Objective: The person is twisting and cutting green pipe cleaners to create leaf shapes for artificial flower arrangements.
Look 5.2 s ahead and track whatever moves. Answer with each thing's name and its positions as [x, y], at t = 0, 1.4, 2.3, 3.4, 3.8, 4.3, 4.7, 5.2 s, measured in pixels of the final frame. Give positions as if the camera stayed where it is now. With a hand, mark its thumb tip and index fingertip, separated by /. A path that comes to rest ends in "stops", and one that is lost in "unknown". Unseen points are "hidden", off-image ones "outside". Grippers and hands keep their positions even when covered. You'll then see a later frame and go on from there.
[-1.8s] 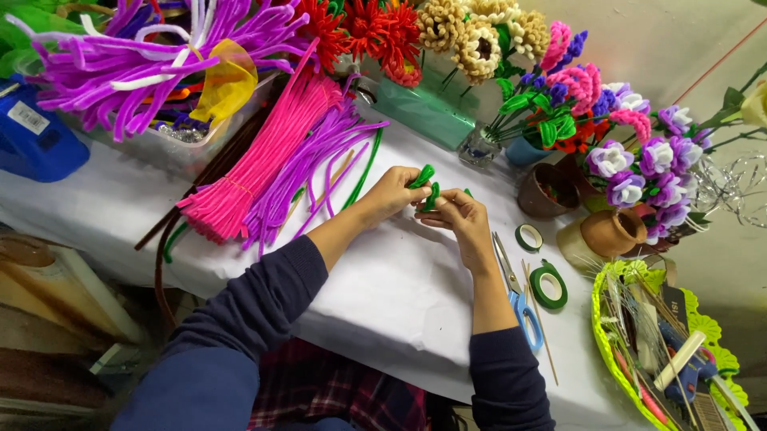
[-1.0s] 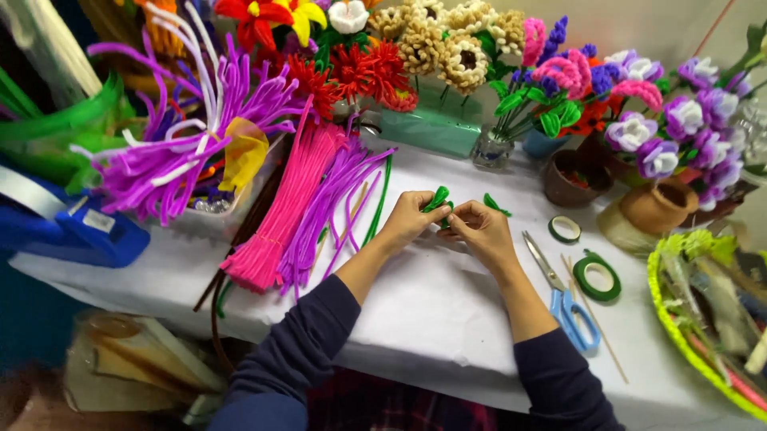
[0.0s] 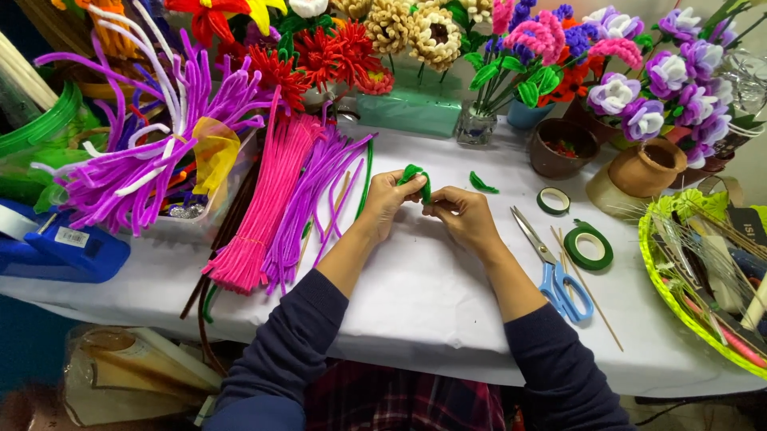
green pipe cleaner leaf: [410, 174] [427, 167] [422, 166] [434, 168] [433, 170] [421, 176] stops
green pipe cleaner leaf: [425, 189] [452, 168] [525, 163] [463, 150] [462, 155] [486, 169] [454, 183] [470, 182]
green pipe cleaner leaf: [482, 183] [482, 183] [482, 183] [452, 157] [455, 159] [451, 186] stops
right hand: [426, 208]/[422, 201] [436, 187]/[443, 181] [518, 181]/[522, 175] [456, 172]/[462, 168] [470, 171]/[474, 169] [497, 184]/[497, 181] [461, 195]/[461, 190] [491, 198]/[490, 191]

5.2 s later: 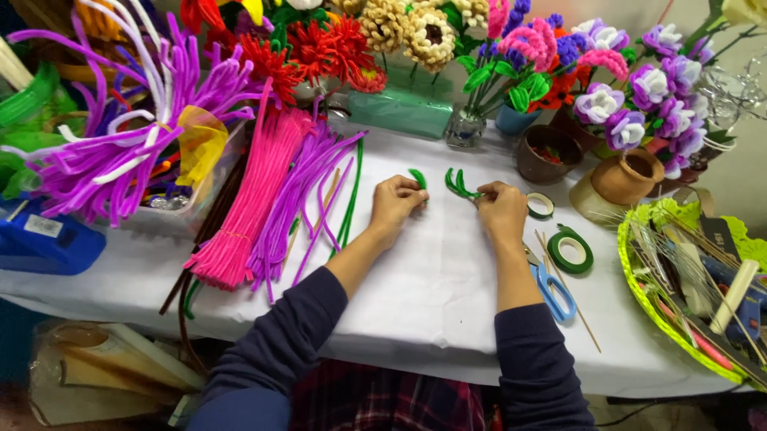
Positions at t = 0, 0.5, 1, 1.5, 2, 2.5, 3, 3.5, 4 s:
green pipe cleaner leaf: [418, 178] [451, 180] stops
green pipe cleaner: [355, 192] [355, 192] [358, 172] [299, 144] [437, 188] [460, 179] [462, 178] [429, 222] [426, 223]
left hand: [426, 193]/[421, 186] [399, 177]/[402, 171] [350, 213]/[347, 207] [313, 161]/[310, 160] [431, 208]/[432, 203] [438, 226]/[443, 225] [436, 220]/[442, 220] [436, 225]/[442, 221] [431, 190]/[443, 215]
right hand: [480, 201]/[480, 194] [491, 185]/[486, 180] [494, 185]/[490, 181] [471, 174]/[468, 166] [431, 178]/[427, 170] [450, 172]/[449, 160] [450, 177]/[450, 158] [450, 190]/[435, 185] [451, 189]/[437, 187]

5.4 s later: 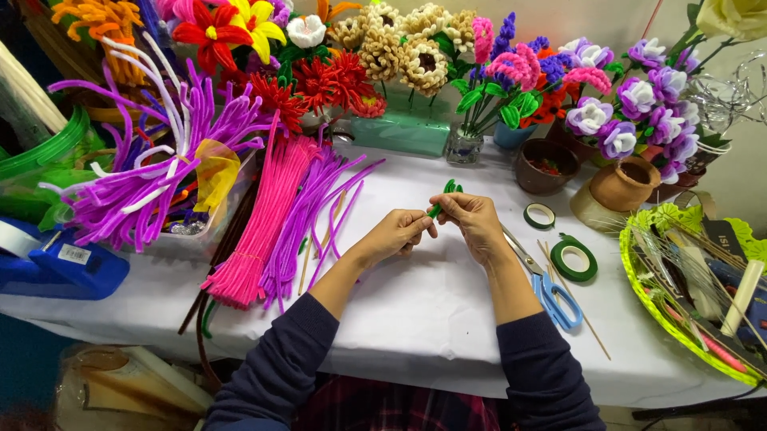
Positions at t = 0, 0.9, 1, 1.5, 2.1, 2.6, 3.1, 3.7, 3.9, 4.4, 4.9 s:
blue-handled scissors: [541, 275] [541, 275] [541, 275] [540, 277] [539, 279] [557, 253] [471, 283] [472, 283] [473, 281] [471, 277] [482, 276]
green pipe cleaner: [433, 213] [423, 216] [424, 215] [406, 226] [411, 231] [410, 229] [410, 232] [416, 236] [418, 249] [418, 252] [422, 256]
left hand: [433, 217]/[428, 235] [433, 217]/[432, 225] [431, 217]/[433, 227] [418, 204]/[427, 213] [430, 206]/[446, 216] [425, 204]/[448, 209] [427, 208]/[452, 210] [433, 215]/[459, 221] [442, 236]/[426, 253] [442, 242]/[464, 251] [446, 248]/[461, 264]
right hand: [440, 197]/[433, 198] [428, 202]/[424, 206] [428, 200]/[424, 205] [476, 212]/[484, 191] [542, 313]/[561, 319] [535, 299]/[558, 251] [521, 315]/[456, 289] [523, 313]/[454, 285] [525, 311]/[455, 283] [514, 301]/[456, 282] [535, 299]/[459, 284]

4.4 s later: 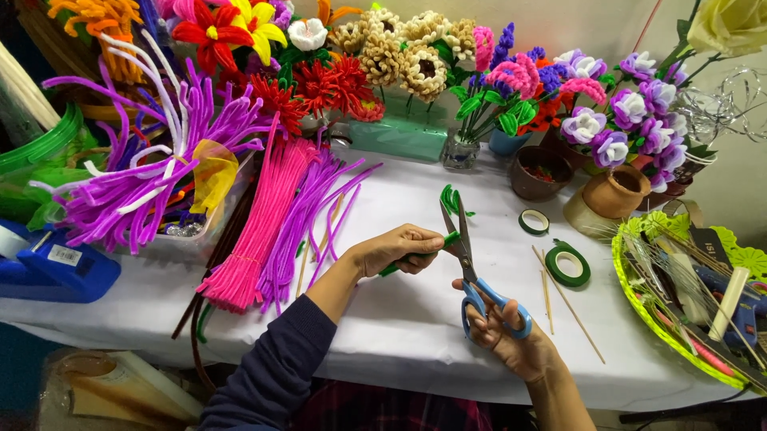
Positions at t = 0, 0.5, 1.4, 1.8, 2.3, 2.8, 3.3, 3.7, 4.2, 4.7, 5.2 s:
blue-handled scissors: [471, 278] [483, 276] [537, 279] stops
green pipe cleaner: [417, 254] [421, 257] [399, 223] [399, 219] [408, 224] [405, 226] [405, 222] [398, 203] [402, 210] [419, 188] [407, 121]
short green pipe cleaner piece: hidden hidden hidden hidden hidden hidden hidden [424, 241] [447, 208] [417, 187] [417, 187]
short green pipe cleaner piece: hidden hidden hidden hidden hidden [388, 240] [396, 242] [385, 197] [383, 197] [386, 189] [386, 189]
left hand: [441, 244]/[462, 253] [445, 250]/[459, 266] [403, 216]/[404, 206] [403, 212]/[397, 203] [410, 214]/[404, 205] [410, 222]/[404, 201] [409, 220]/[404, 201] [364, 216]/[373, 209] [365, 223]/[372, 219] [391, 200]/[393, 201] [362, 162]/[365, 162]
right hand: [512, 302]/[453, 284] [533, 301]/[456, 286] [521, 309]/[545, 288] [466, 241]/[465, 239] [411, 224]/[413, 216] [409, 224]/[413, 219] [406, 226]/[410, 217] [419, 232]/[415, 222] [438, 218]/[432, 215] [457, 212]/[461, 205] [537, 306]/[557, 283]

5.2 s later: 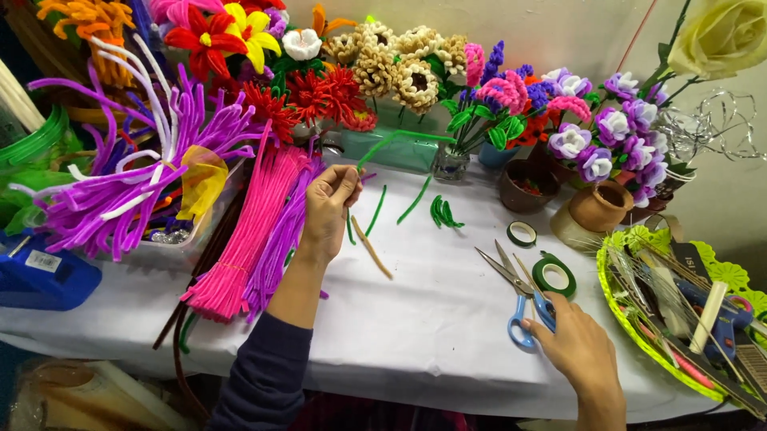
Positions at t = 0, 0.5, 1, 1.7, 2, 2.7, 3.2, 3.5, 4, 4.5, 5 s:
blue-handled scissors: [530, 292] [535, 283] [451, 300] [423, 281] [424, 281] [433, 282] [488, 277] [526, 274] stops
green pipe cleaner: [401, 134] [362, 246] [401, 196] [411, 247] [413, 248] [380, 247] [360, 247] [363, 246] [370, 249] [377, 240] [378, 241]
short green pipe cleaner piece: hidden hidden hidden hidden hidden [446, 268] [446, 268] [446, 268] [446, 268] [421, 217] [414, 229]
left hand: [356, 173]/[359, 173] [376, 227]/[377, 233] [393, 211]/[395, 215] [411, 250]/[409, 252] [410, 251]/[408, 253] [418, 250]/[413, 254] [379, 206]/[388, 216] [376, 212]/[384, 216] [382, 221]/[391, 213] [404, 220]/[404, 215] [407, 226]/[407, 228]
right hand: [527, 319]/[546, 296] [535, 321]/[550, 275] [468, 333]/[444, 289] [438, 302]/[424, 277] [439, 303]/[424, 277] [436, 310]/[427, 279] [492, 299]/[487, 272] [503, 295]/[532, 284] [485, 275]/[480, 263] [418, 235]/[416, 231] [419, 241]/[420, 221]

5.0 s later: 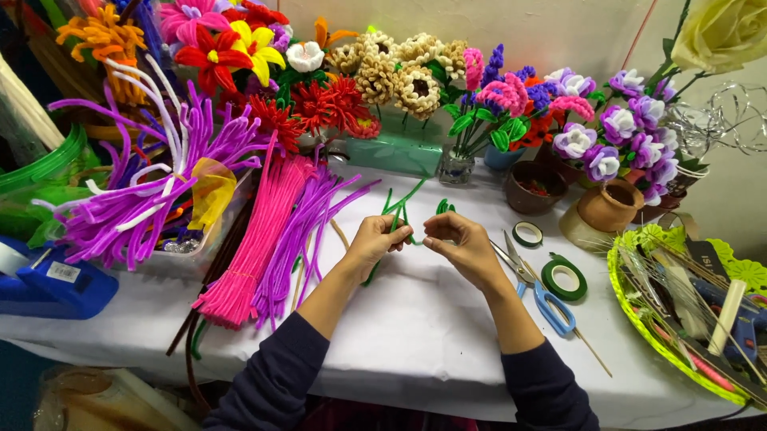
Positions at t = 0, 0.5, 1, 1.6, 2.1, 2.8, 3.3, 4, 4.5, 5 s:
green pipe cleaner: [383, 245] [388, 238] [392, 239] [391, 244] [396, 251] [393, 255] [396, 256] [393, 253] [389, 267] [426, 233]
short green pipe cleaner piece: [407, 230] [412, 235] [425, 237] [418, 225] [427, 218] [430, 220] [442, 225] [443, 223] [437, 253] [433, 253]
left hand: [411, 230]/[412, 231] [401, 209]/[404, 211] [412, 215]/[413, 214] [414, 215]/[415, 212] [421, 223]/[423, 222] [422, 229]/[421, 226] [424, 241]/[424, 232] [416, 240]/[417, 234] [386, 199]/[409, 225] [420, 244]/[425, 244]
right hand: [423, 244]/[424, 225] [422, 252]/[419, 222] [433, 234]/[431, 217] [417, 239]/[416, 229] [422, 230]/[428, 227] [413, 238]/[415, 236] [429, 226]/[429, 228] [428, 223]/[429, 226] [423, 228]/[423, 215] [447, 212]/[444, 210]

